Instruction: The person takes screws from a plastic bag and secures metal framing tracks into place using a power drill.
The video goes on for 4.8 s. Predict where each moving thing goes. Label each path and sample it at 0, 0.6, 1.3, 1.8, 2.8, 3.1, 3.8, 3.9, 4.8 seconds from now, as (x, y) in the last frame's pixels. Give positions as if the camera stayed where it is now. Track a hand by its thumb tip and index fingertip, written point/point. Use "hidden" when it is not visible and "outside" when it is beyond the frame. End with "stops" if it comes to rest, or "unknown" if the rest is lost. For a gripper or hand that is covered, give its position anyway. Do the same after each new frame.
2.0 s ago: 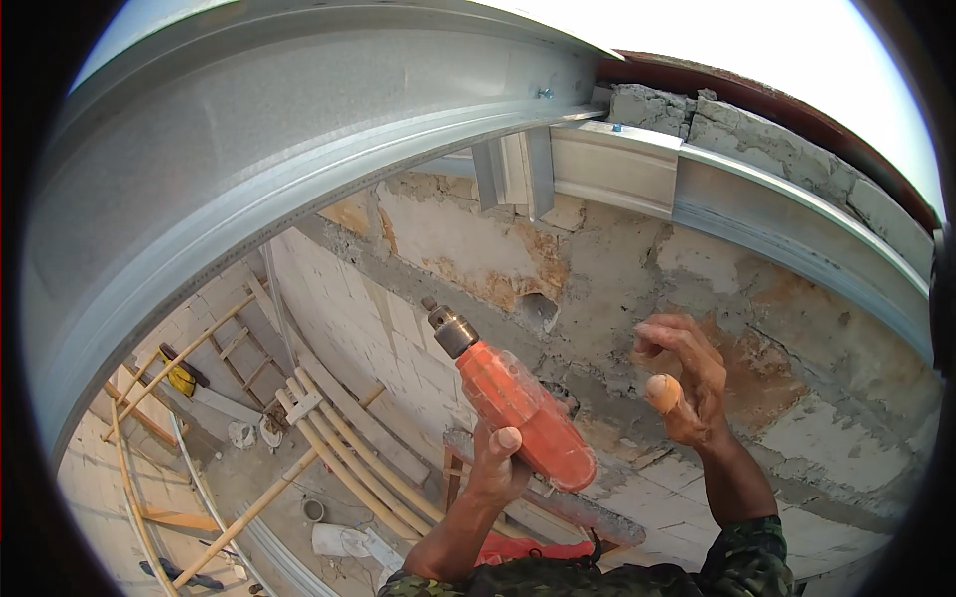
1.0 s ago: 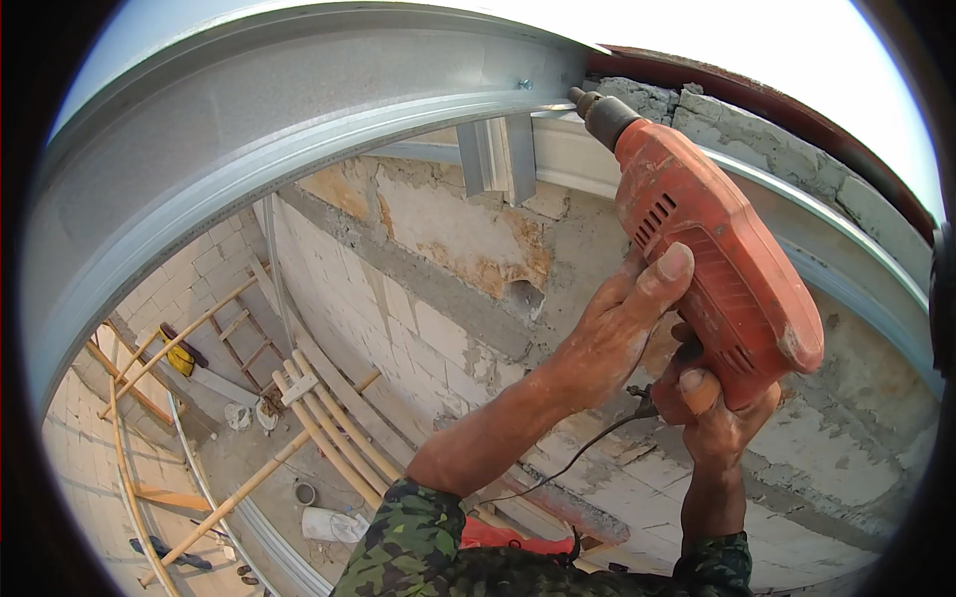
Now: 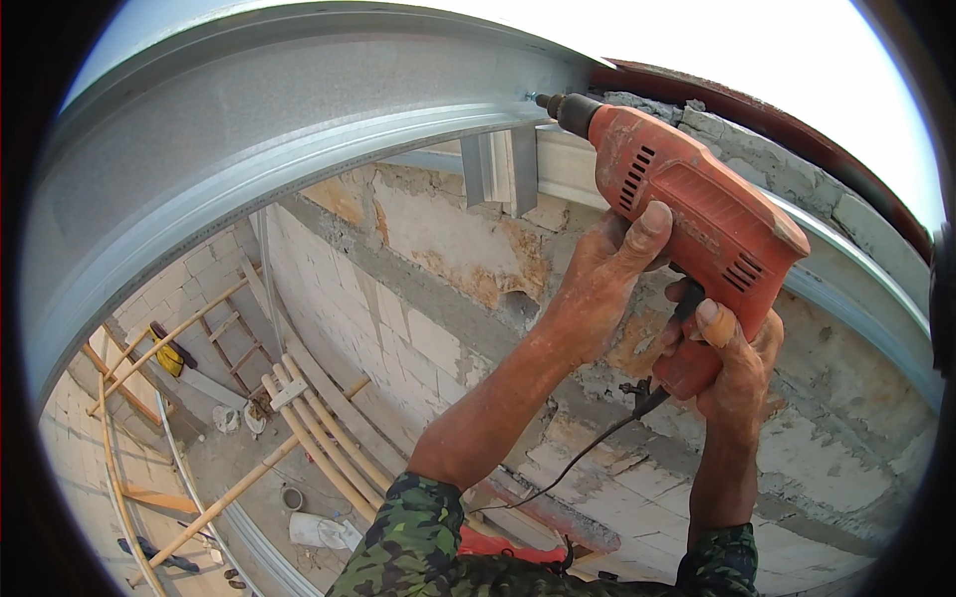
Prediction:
red corded power drill: (695, 206) (686, 199) (693, 209) (684, 203) (700, 192) (708, 178) (709, 174) (707, 172) (707, 193)
left hand: (651, 209)/(670, 203) (651, 211)/(659, 203) (579, 273)/(559, 232) (576, 68)/(505, 38) (556, 48)/(524, 31) (539, 47)/(534, 33) (531, 46)/(528, 37) (531, 44)/(528, 36) (555, 47)/(521, 43)
right hand: (708, 306)/(699, 270) (708, 296)/(688, 266) (702, 293)/(685, 272) (688, 284)/(667, 265) (721, 263)/(692, 254) (735, 252)/(697, 241) (734, 250)/(700, 234) (731, 249)/(701, 239) (727, 279)/(691, 254)

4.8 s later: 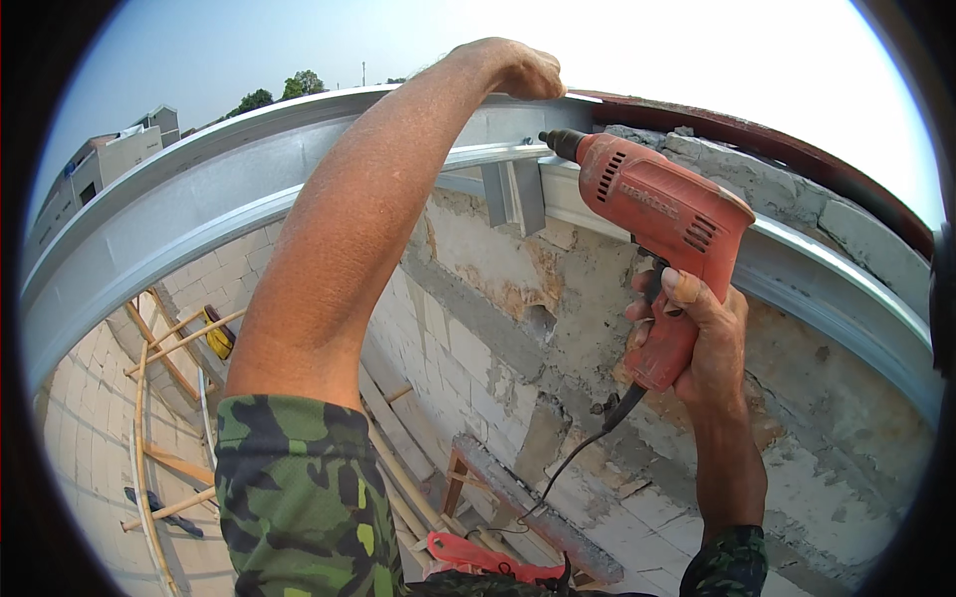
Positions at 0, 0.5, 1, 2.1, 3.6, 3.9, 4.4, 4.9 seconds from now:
red corded power drill: (663, 203) (689, 249) (695, 241) (668, 193) (667, 176) (667, 173) (658, 180) (664, 195)
left hand: (561, 88)/(538, 85) (562, 92)/(539, 78) (557, 110)/(526, 98) (517, 104)/(535, 90) (521, 95)/(537, 88) (536, 113)/(553, 80) (488, 191)/(457, 168) (510, 146)/(497, 137)
right hand: (675, 276)/(657, 260) (717, 337)/(672, 293) (710, 324)/(681, 293) (686, 264)/(663, 249) (702, 230)/(682, 234) (706, 226)/(679, 222) (691, 239)/(666, 230) (696, 262)/(670, 252)

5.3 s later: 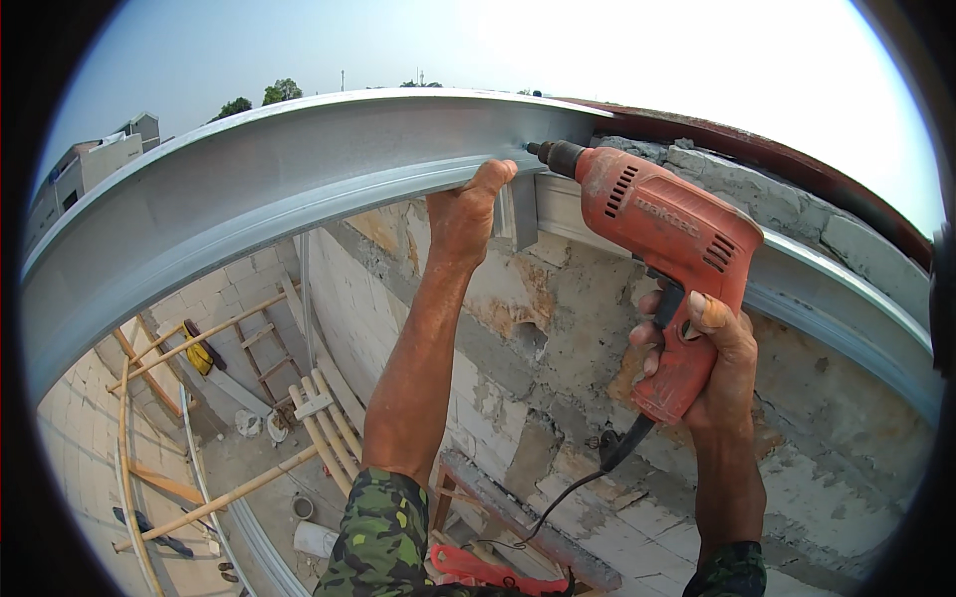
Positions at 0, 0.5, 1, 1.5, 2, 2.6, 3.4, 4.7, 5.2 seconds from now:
red corded power drill: (671, 221) (649, 241) (646, 242) (652, 237) (658, 234) (675, 204) (656, 243) (669, 222) (669, 220)
left hand: (506, 167)/(493, 154) (510, 168)/(502, 161) (513, 169)/(505, 162) (516, 164)/(505, 163) (530, 156)/(530, 170) (527, 158)/(515, 150) (534, 177)/(525, 176) (515, 179)/(510, 175) (518, 181)/(510, 174)
right hand: (700, 293)/(670, 281) (663, 320)/(631, 296) (662, 314)/(635, 297) (653, 321)/(648, 290) (663, 313)/(654, 282) (701, 280)/(676, 264) (660, 329)/(652, 293) (694, 299)/(668, 276) (690, 299)/(673, 273)

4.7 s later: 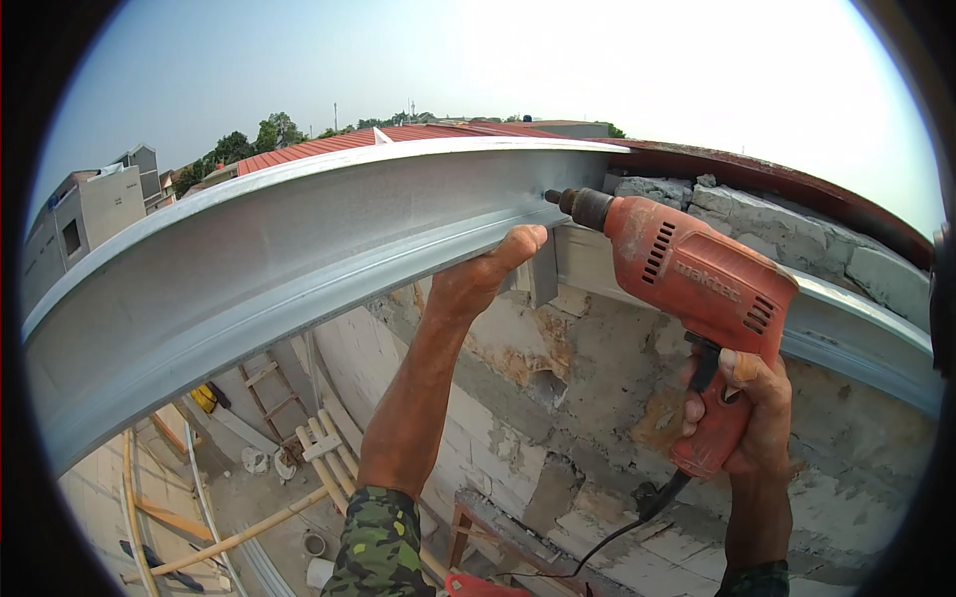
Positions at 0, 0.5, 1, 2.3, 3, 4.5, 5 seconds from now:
red corded power drill: (699, 276) (699, 275) (700, 273) (686, 278) (759, 367) (704, 477) (686, 497)
left hand: (532, 236)/(525, 231) (534, 238)/(525, 229) (536, 242)/(525, 229) (530, 236)/(517, 231) (528, 227)/(502, 197) (513, 212)/(504, 206) (520, 212)/(509, 203)
right hand: (728, 360)/(697, 331) (724, 360)/(702, 328) (724, 362)/(703, 332) (708, 368)/(694, 334) (748, 475)/(741, 420) (686, 555)/(696, 504) (670, 568)/(681, 519)

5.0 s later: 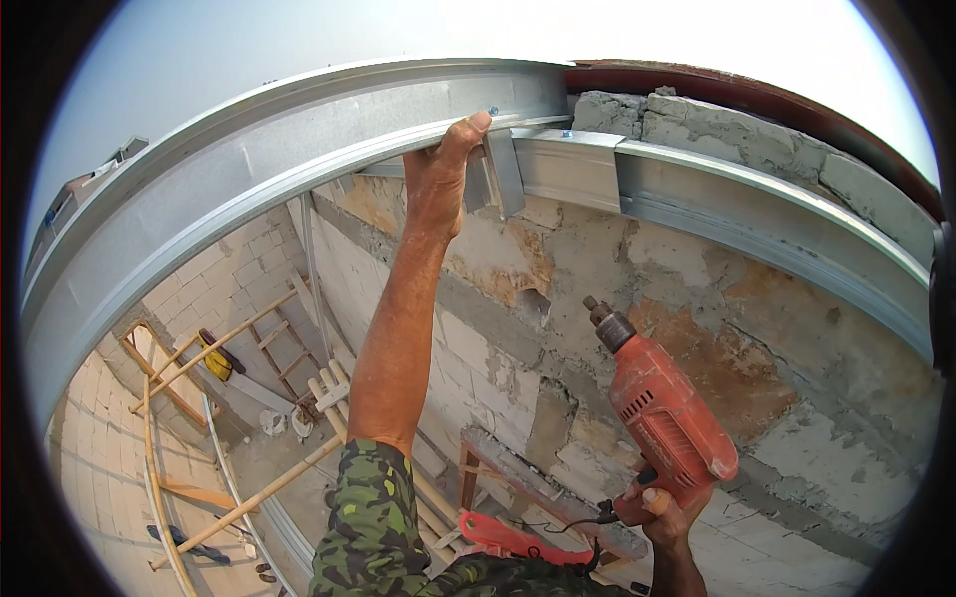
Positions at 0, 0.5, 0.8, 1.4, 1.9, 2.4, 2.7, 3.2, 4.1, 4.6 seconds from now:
red corded power drill: (669, 416) (656, 427) (634, 423) (617, 415) (621, 430) (629, 445) (625, 444) (622, 430) (603, 426) (605, 438)
left hand: (478, 122)/(472, 118) (290, 145)/(314, 130) (306, 103)/(345, 85) (296, 87)/(350, 102) (330, 102)/(365, 80) (357, 140)/(366, 127) (453, 121)/(454, 124) (459, 135)/(466, 133) (452, 125)/(461, 126) (434, 129)/(440, 127)
right hand: (652, 493)/(667, 442) (638, 497)/(644, 463) (624, 484)/(633, 458) (608, 471)/(613, 449) (614, 484)/(618, 463) (616, 504)/(622, 479) (613, 500)/(620, 479) (613, 476)/(618, 458) (594, 479)/(599, 459) (593, 494)/(599, 470)

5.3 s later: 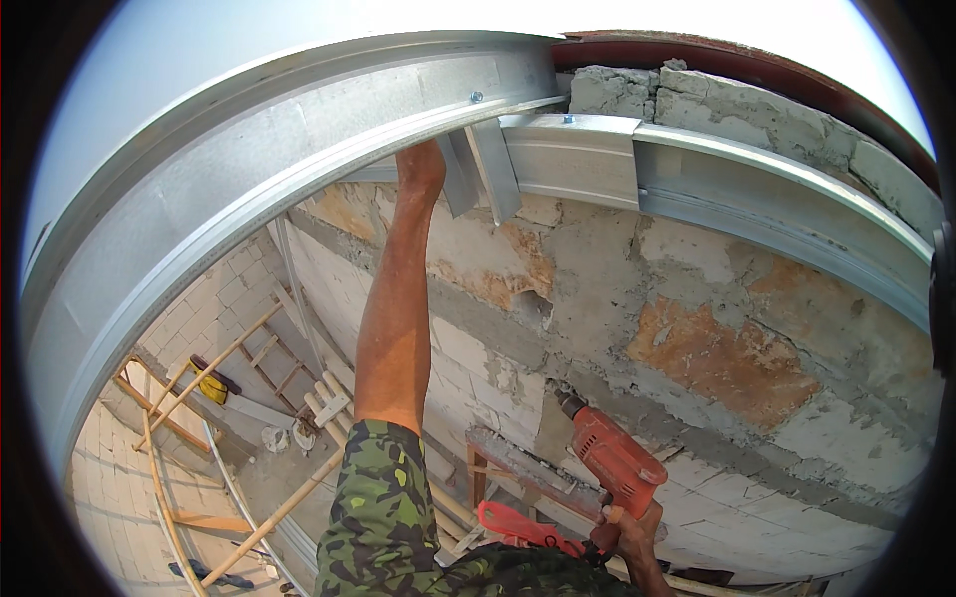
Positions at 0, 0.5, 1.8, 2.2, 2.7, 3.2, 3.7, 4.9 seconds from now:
red corded power drill: (615, 458) (609, 462) (614, 487) (610, 485) (627, 493) (627, 494) (618, 496) (619, 491)
left hand: (420, 113)/(426, 113) (420, 112)/(422, 114) (418, 125)/(423, 127) (414, 108)/(424, 115) (358, 228)/(370, 200) (360, 168)/(336, 100) (352, 102)/(372, 73) (412, 122)/(409, 101)
right hand: (612, 511)/(613, 492) (608, 515)/(607, 499) (612, 536)/(609, 520) (611, 532)/(608, 518) (622, 545)/(620, 529) stops

